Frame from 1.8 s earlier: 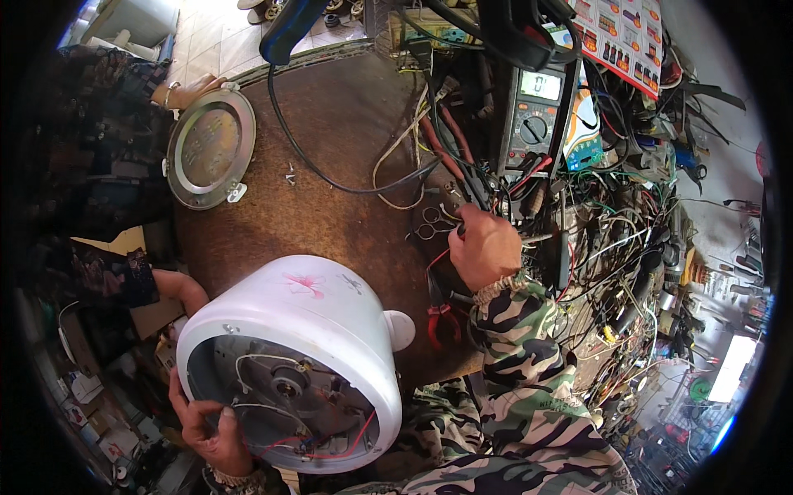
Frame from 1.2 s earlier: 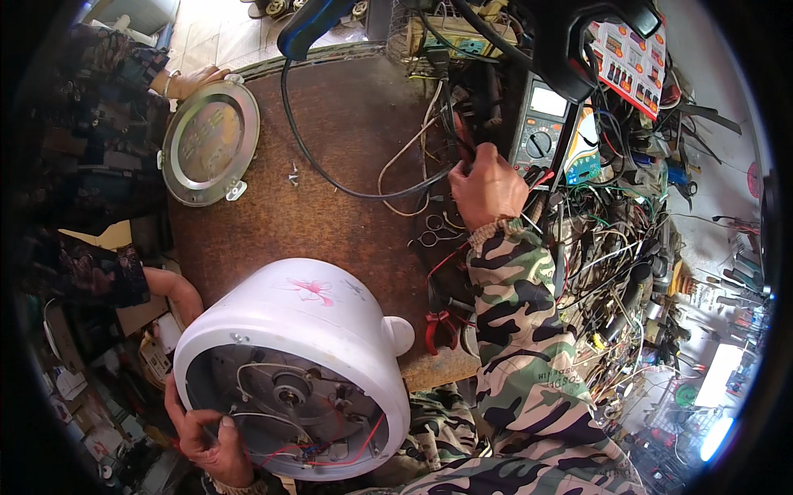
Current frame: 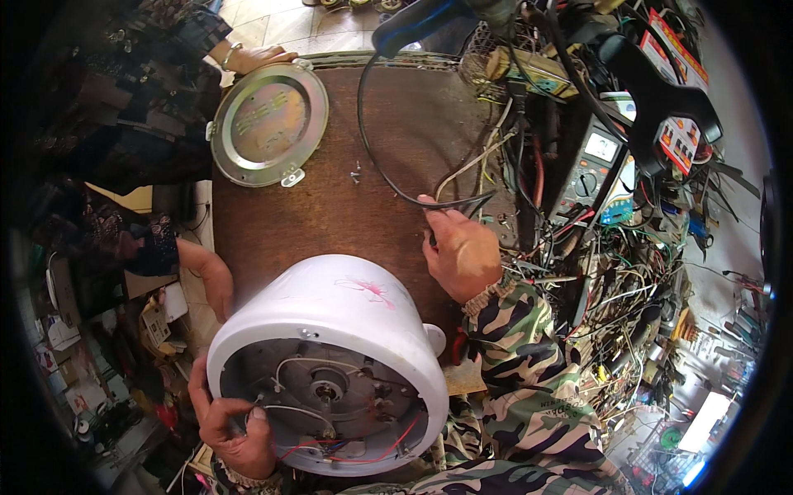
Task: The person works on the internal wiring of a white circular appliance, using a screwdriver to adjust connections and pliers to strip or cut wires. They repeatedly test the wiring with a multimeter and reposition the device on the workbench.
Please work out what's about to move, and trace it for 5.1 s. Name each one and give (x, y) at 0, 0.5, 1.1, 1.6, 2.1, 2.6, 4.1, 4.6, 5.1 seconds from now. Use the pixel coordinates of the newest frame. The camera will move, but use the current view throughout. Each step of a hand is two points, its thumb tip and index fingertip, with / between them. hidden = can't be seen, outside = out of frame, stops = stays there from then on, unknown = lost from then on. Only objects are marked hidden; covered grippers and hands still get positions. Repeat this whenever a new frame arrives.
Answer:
white rice cooker body: (328, 365) (326, 366) (325, 364) (331, 365) (327, 375) (332, 376) (314, 351) (308, 348) (312, 354)
round metal base cover: (269, 125) (269, 125) (255, 117) (269, 156) stops
red and black screwdriver: (429, 213) (398, 222) (345, 166) (396, 237) (441, 300) (476, 347) (437, 265) (556, 270) (556, 270)
left hand: (259, 417)/(250, 410) (265, 417)/(257, 412) (274, 418)/(265, 410) (262, 415)/(257, 408) (248, 396)/(244, 391) (253, 385)/(251, 378) (247, 336)/(260, 314) (247, 347)/(254, 323) (255, 343)/(260, 316)
right hand: (433, 235)/(428, 197) (391, 214)/(398, 208) (304, 109)/(313, 117) (322, 173)/(335, 184) (523, 317)/(515, 320) (484, 300)/(487, 285) (426, 286)/(442, 285) (523, 328)/(519, 329) (423, 344)/(413, 330)

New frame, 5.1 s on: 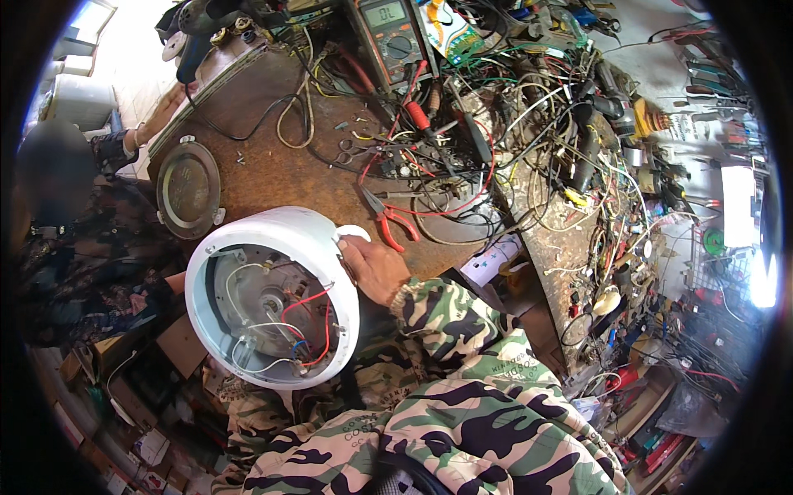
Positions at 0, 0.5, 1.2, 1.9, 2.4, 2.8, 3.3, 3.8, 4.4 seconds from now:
white rice cooker body: (274, 298) (249, 284) (210, 195) (228, 253) (238, 259) (246, 273) (248, 277) (213, 340) (243, 407)
left hand: (234, 311)/(237, 296) (218, 299)/(221, 277) (162, 249)/(166, 225) (216, 306)/(191, 268) (205, 297)/(200, 271) (213, 303)/(204, 283) (219, 306)/(208, 287) (207, 363)/(190, 344) (212, 425)/(202, 412)
right hand: (343, 246)/(345, 243) (331, 215)/(327, 202) (298, 123)/(285, 112) (359, 177)/(336, 156) (353, 181)/(337, 171) (364, 184)/(344, 184) (359, 185)/(345, 199) (299, 387)/(268, 287) (287, 468)/(204, 416)

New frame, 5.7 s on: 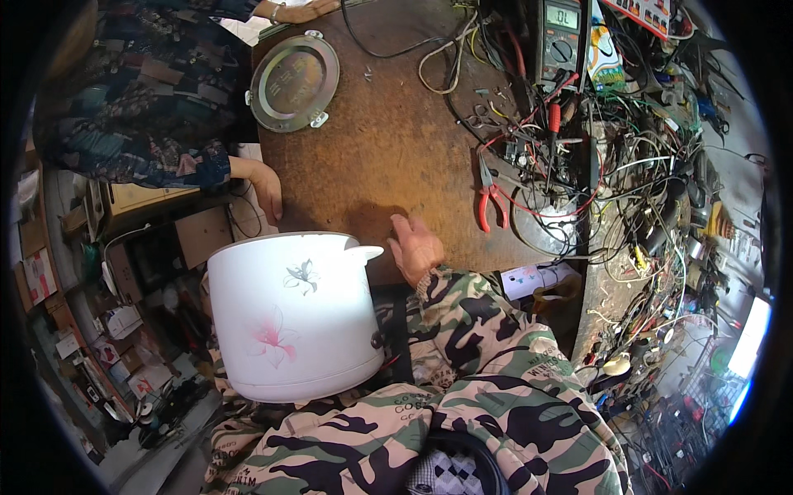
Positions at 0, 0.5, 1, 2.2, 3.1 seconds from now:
white rice cooker body: (295, 317) (317, 268) (378, 217) (355, 203) (355, 203)
red wire with terminal: hidden hidden (411, 229) (411, 229) (408, 209)
left hand: (224, 280)/(230, 275) (238, 234)/(245, 236) (290, 173)/(289, 179) (339, 269)/(332, 259) (387, 228)/(368, 202)
right hand: (392, 242)/(395, 228) (409, 230)/(414, 228) (468, 196)/(479, 195) (508, 271)/(508, 266) (505, 217)/(502, 208)

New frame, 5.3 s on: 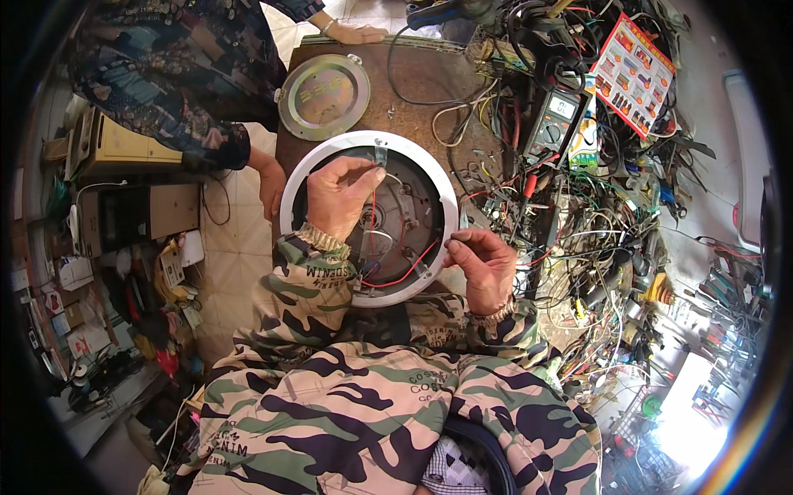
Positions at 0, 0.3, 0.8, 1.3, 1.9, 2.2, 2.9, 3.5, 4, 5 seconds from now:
red wire with terminal: (374, 204) (372, 205) (368, 204) (372, 206) (363, 216) (366, 214) (371, 206) (373, 202) (373, 196) (402, 209)
left hand: (380, 172)/(375, 167) (377, 170)/(379, 163) (380, 198)/(381, 188) (383, 200)/(379, 192) (375, 192)/(379, 187) (378, 198)/(377, 189) (385, 197)/(383, 192) (383, 196)/(382, 197) (388, 202)/(386, 197) (367, 199)/(372, 186)
right hand: (454, 245)/(453, 237) (453, 243)/(453, 235) (466, 240)/(466, 233) (467, 246)/(465, 240) (463, 247)/(462, 239) (459, 243)/(457, 238) (453, 213)/(454, 207) (447, 195)/(449, 190) (444, 198)/(447, 191) (461, 224)/(461, 221)

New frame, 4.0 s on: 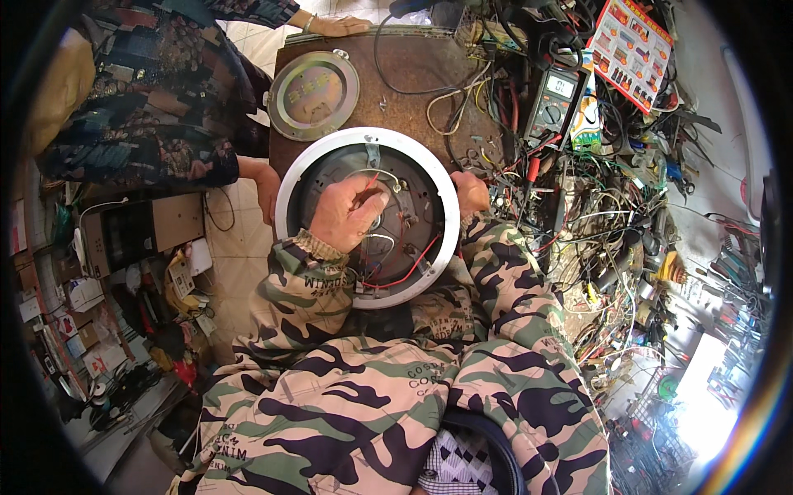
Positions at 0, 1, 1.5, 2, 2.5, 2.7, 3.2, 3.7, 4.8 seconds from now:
red wire with terminal: (369, 194) (400, 205) (409, 202) (404, 204) (404, 204) (408, 203) (391, 223) (385, 205) (381, 202)
left hand: (385, 199)/(384, 194) (363, 198)/(367, 184) (399, 214)/(389, 198) (386, 192)/(385, 171) (385, 191)/(380, 175) (395, 205)/(383, 192) (379, 233)/(381, 222) (388, 231)/(385, 213) (393, 221)/(396, 213)
right hand: (446, 188)/(449, 180) (465, 214)/(465, 210) (465, 213)/(464, 209) (447, 188)/(452, 182) (485, 242)/(489, 239) (479, 244)/(483, 242) (478, 241)/(480, 239) (476, 239)/(478, 233) (394, 255)/(395, 233)

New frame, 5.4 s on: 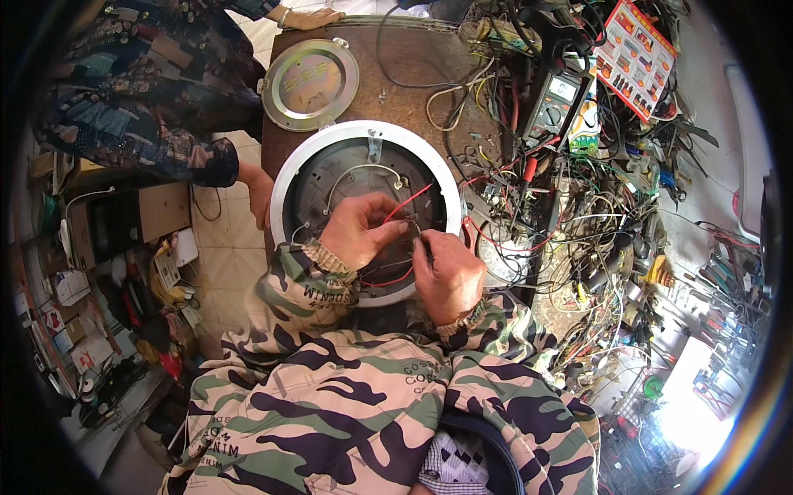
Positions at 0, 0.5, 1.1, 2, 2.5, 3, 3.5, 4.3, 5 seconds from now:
red wire with terminal: (404, 204) (401, 205) (402, 208) (418, 215) (416, 213) (420, 214) (418, 214) (401, 206) (404, 202)
right hand: (418, 243)/(425, 233) (425, 252)/(426, 235) (425, 257)/(427, 238) (419, 261)/(423, 249) (416, 238)/(417, 220) (427, 246)/(428, 231) (424, 245)/(428, 240) (479, 261)/(483, 254) (437, 183)/(437, 179)

